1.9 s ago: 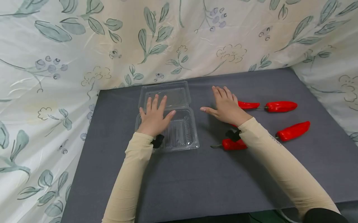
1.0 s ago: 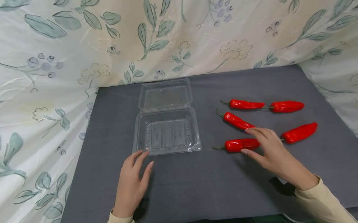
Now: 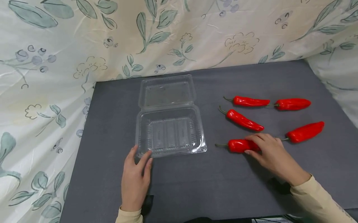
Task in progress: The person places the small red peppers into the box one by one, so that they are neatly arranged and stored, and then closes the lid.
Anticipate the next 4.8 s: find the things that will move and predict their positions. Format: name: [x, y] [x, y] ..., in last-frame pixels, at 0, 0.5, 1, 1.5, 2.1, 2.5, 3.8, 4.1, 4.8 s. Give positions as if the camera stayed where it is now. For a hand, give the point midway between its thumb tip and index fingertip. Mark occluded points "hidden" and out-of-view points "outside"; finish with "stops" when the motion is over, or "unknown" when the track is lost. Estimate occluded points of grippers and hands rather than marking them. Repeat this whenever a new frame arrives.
red pepper: [245, 146] [230, 122] [177, 117] [170, 121] [170, 122] [174, 124] stops
red pepper: [243, 121] [243, 121] [243, 121] [243, 121] [243, 121] [243, 121] [243, 121] [242, 119] [239, 115]
left hand: [151, 157] [152, 157] [152, 157] [152, 157] [152, 157] [152, 157] [146, 152] stops
right hand: [247, 147] [233, 125] [179, 117] [170, 121] [171, 123] [172, 119] [241, 119] [241, 121] [237, 117]

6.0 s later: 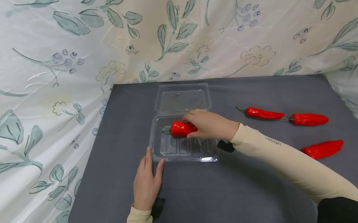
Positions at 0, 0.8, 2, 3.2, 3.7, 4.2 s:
red pepper: [187, 130] [185, 139] [187, 142] stops
right hand: [187, 131] [184, 141] [187, 139] [247, 112] [259, 111] [259, 113]

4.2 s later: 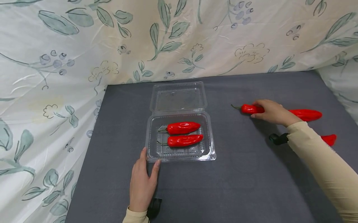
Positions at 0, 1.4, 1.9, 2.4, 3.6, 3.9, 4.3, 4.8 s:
red pepper: [259, 110] [241, 104] [216, 109] [191, 127] [184, 148] [183, 150] stops
right hand: [254, 111] [236, 106] [213, 112] [187, 130] [178, 153] [178, 153] [180, 153] [188, 142]

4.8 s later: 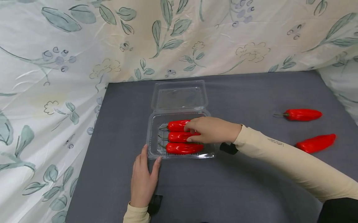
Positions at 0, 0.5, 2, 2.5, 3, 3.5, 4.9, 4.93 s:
red pepper: [303, 115] [303, 115] [303, 115] [304, 114] [302, 116] [299, 111] [197, 99] [195, 101]
right hand: [190, 139] [206, 122] [297, 112] [300, 116] [298, 118] [295, 110] [193, 101] [191, 103]

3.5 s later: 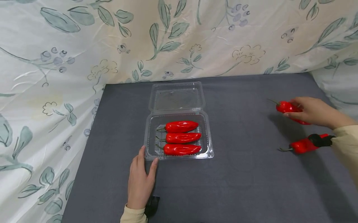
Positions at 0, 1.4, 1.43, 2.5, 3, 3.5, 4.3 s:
red pepper: [293, 111] [195, 100] [193, 102] [183, 129] stops
right hand: [290, 110] [191, 102] [189, 104] [175, 131] [175, 130] [177, 128] [209, 113]

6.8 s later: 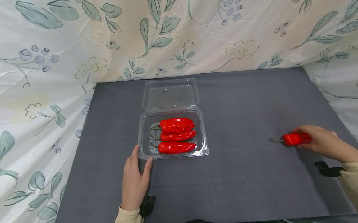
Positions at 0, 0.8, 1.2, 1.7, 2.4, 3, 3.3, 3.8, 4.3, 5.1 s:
red pepper: [300, 139] [287, 124] [264, 113] [216, 103] [177, 133] [177, 142] [177, 142] [177, 142] [186, 143] [186, 143]
right hand: [298, 140] [281, 126] [259, 115] [212, 106] [175, 137] [175, 146] [174, 147] [174, 145] [190, 113] [216, 99]

